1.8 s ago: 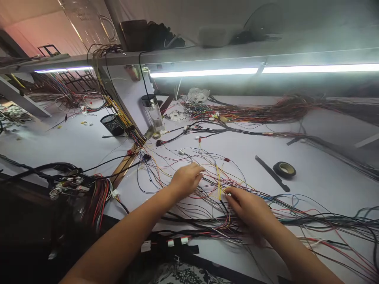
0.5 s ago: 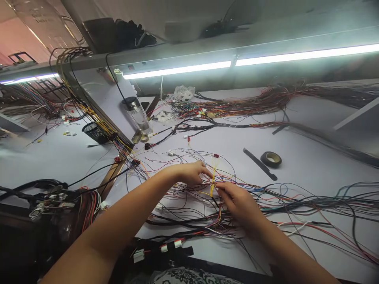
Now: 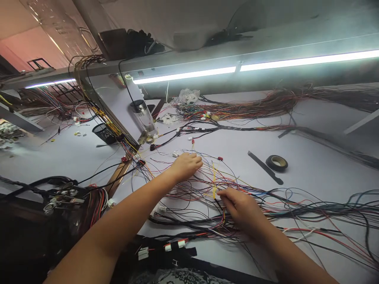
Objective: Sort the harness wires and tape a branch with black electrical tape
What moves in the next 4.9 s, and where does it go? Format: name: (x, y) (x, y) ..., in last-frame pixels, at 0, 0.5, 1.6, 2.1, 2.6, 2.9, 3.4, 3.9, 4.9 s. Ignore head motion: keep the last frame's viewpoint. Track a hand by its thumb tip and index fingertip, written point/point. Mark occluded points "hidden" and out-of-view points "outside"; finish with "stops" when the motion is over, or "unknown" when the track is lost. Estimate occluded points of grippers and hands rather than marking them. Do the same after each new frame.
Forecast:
multicolored wire harness with connectors: (216, 201) (209, 207) (188, 195) (172, 215) (184, 207) (191, 202) (191, 202) stops
left hand: (198, 167)/(200, 169) (187, 181)/(192, 181) (117, 138)/(114, 139) (87, 174)/(90, 167) (112, 184)/(115, 179) (118, 187)/(124, 175) (126, 185)/(133, 175) (122, 188)/(127, 180) (126, 190)/(130, 183)
right hand: (223, 197)/(217, 195) (202, 168)/(198, 170) (154, 147)/(161, 146) (147, 170)/(154, 168) (135, 182)/(138, 185) (135, 183)/(137, 186) (134, 185)/(137, 187) (137, 185)/(140, 187) (137, 184)/(139, 188)

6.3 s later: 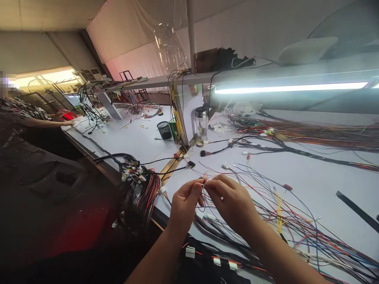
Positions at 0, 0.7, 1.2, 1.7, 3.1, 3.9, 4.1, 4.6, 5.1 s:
multicolored wire harness with connectors: (275, 224) (275, 225) (275, 226) (274, 226) (214, 200) (203, 184) (206, 180) (209, 172) (209, 172)
left hand: (197, 184)/(201, 181) (192, 181)/(201, 176) (195, 182)/(197, 177) (199, 182)/(200, 177) (138, 109)/(141, 109) (163, 150)/(167, 147) (165, 153)/(168, 150) stops
right hand: (210, 188)/(207, 190) (209, 187)/(210, 191) (210, 187)/(211, 190) (210, 183)/(209, 184) (152, 128)/(158, 144) (201, 181)/(203, 194) (205, 177)/(207, 189) (212, 172)/(214, 181) (211, 172)/(213, 181)

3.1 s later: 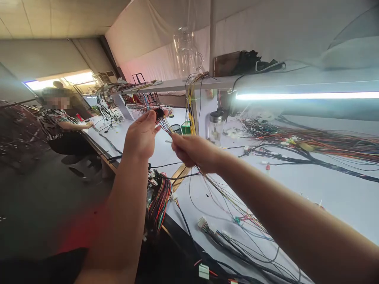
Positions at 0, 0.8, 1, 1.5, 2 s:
multicolored wire harness with connectors: (243, 221) (219, 194) (222, 190) (226, 181) (226, 181)
left hand: (158, 114)/(161, 114) (176, 154)/(180, 151) (177, 157)/(180, 154) stops
right hand: (173, 134)/(178, 152) (217, 191)/(219, 206) (221, 187)/(223, 201) (229, 181)/(230, 192) (228, 181)/(229, 191)

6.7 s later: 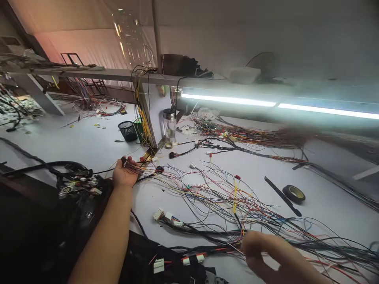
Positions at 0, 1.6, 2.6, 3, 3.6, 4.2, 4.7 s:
multicolored wire harness with connectors: (228, 209) (225, 207) (231, 208) (231, 214) (225, 219) (204, 219) (204, 218)
left hand: (121, 160)/(125, 158) (142, 170)/(135, 162) (168, 163)/(174, 159) (157, 162)/(160, 161) (146, 151)/(150, 154) (128, 158)/(126, 157) (130, 154)/(128, 157)

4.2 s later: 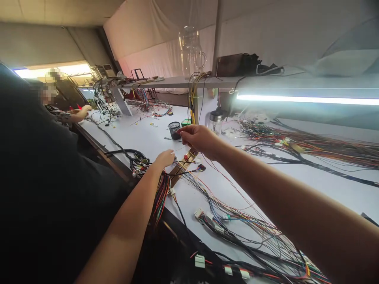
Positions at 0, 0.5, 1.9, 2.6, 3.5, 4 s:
multicolored wire harness with connectors: (255, 233) (255, 232) (290, 232) (291, 232) (299, 236) (299, 236)
left hand: (176, 152)/(174, 151) (178, 149)/(177, 151) (197, 172)/(202, 177) (205, 176)/(207, 177) (203, 178)/(208, 178) (206, 180)/(211, 184)
right hand: (181, 133)/(177, 133) (197, 146)/(196, 145) (219, 196)/(216, 197) (218, 188)/(216, 188) (227, 198)/(224, 202) (224, 200)/(223, 204)

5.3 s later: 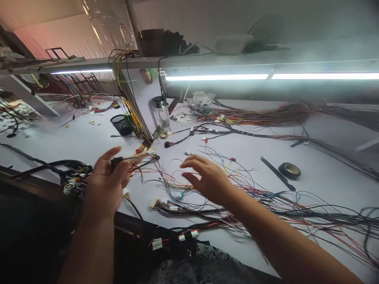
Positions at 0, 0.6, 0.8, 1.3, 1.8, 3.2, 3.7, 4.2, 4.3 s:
multicolored wire harness with connectors: (228, 201) (233, 201) (231, 202) (232, 203) (232, 204) (231, 204) (229, 204) (216, 203) (209, 210)
left hand: (129, 162)/(122, 151) (171, 175)/(176, 172) (217, 229)/(216, 227) (220, 221)/(218, 217) (219, 211)/(216, 217) (217, 212)/(216, 212) (133, 114)/(138, 116) (142, 154)/(152, 160) (142, 159)/(154, 164)
right hand: (185, 173)/(182, 169) (246, 205)/(256, 215) (265, 204)/(264, 209) outside/(374, 214) (254, 247)/(246, 242) unknown

